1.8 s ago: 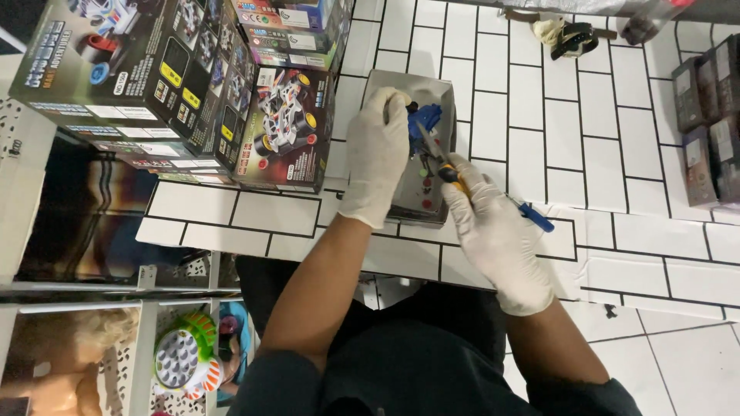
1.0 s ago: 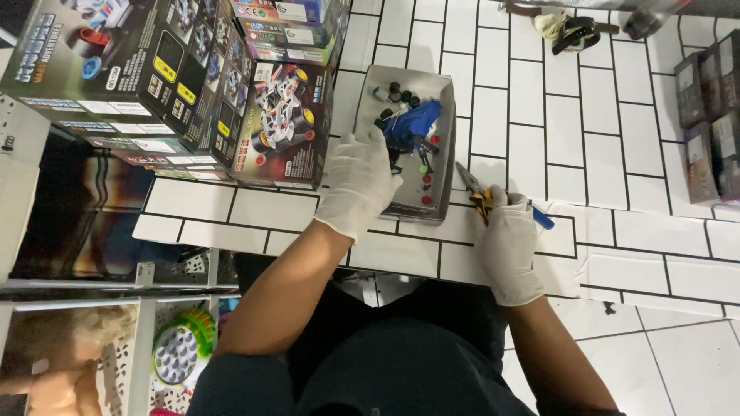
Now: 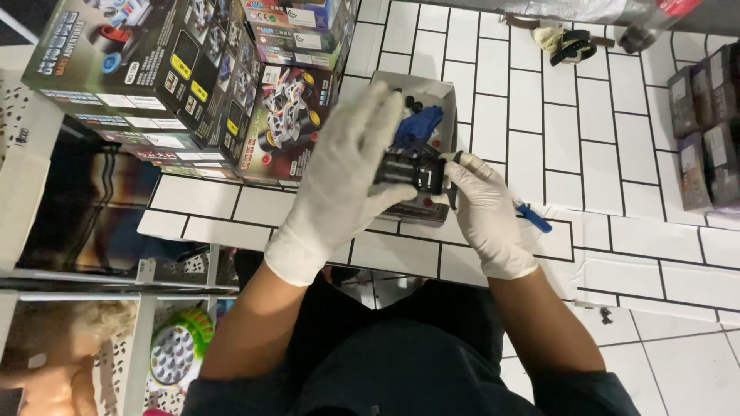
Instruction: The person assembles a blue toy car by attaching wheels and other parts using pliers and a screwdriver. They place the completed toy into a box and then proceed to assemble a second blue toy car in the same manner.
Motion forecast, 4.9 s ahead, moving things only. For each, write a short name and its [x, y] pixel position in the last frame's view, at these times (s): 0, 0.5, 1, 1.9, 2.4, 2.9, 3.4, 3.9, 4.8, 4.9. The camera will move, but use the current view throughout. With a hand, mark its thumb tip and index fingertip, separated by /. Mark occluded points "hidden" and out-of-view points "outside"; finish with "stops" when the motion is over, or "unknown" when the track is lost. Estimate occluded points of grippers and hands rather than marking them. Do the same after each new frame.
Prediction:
black toy car chassis: [410, 172] [397, 150] [399, 162] [382, 151] [386, 150] [386, 147] [384, 149] [396, 145] [412, 138] [407, 139]
left hand: [420, 194]/[397, 98] [378, 145]/[380, 133] [394, 158]/[390, 140] [361, 136]/[364, 137] [359, 136]/[372, 143] [368, 144]/[370, 131] [368, 137]/[373, 136] [384, 132]/[379, 129] [415, 108]/[398, 96] [394, 112]/[382, 96]
right hand: [448, 166]/[454, 161] [432, 197]/[441, 178] [409, 208]/[400, 179] [389, 184]/[379, 169] [388, 192]/[379, 173] [391, 190]/[385, 176] [395, 186]/[392, 179] [401, 184]/[404, 180] [445, 142]/[439, 132] [452, 153]/[450, 146]

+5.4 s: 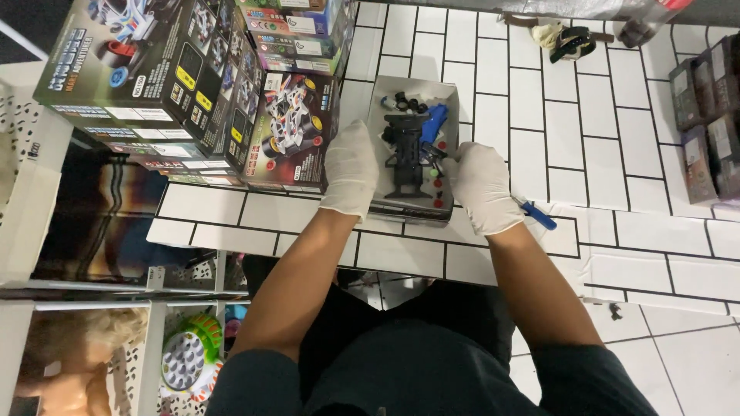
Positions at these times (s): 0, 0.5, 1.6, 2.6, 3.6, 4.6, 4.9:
black toy car chassis: [406, 155] [410, 155] [302, 171] [387, 170] hidden hidden hidden
grey cardboard box tray with toy parts: [413, 148] [410, 148] [283, 166] [334, 180] [359, 227] [335, 239] [309, 252]
box lid printed with a blue race car: hidden [412, 215] [424, 134] [409, 96] [394, 111] [382, 99] [385, 109]
left hand: [366, 144]/[356, 124] [367, 140]/[360, 124] [275, 163]/[261, 150] [362, 167]/[323, 145] [332, 132]/[329, 109] [316, 133]/[336, 121] [299, 141]/[361, 129]
right hand: [446, 163]/[456, 165] [451, 154]/[459, 155] [424, 198]/[431, 197] [489, 116]/[436, 131] [432, 233]/[471, 136] [443, 203]/[453, 146] [444, 200]/[450, 142]

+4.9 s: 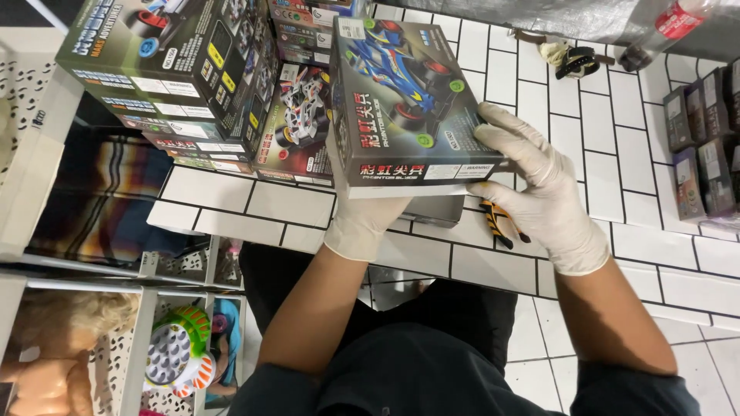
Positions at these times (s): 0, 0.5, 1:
grey cardboard box tray with toy parts: [410, 191] [381, 191] [373, 185]
left hand: [332, 119]/[398, 111] [328, 104]/[389, 99] [352, 120]/[429, 102]
right hand: [469, 188]/[481, 131] [467, 206]/[474, 143] [403, 203]/[406, 144]

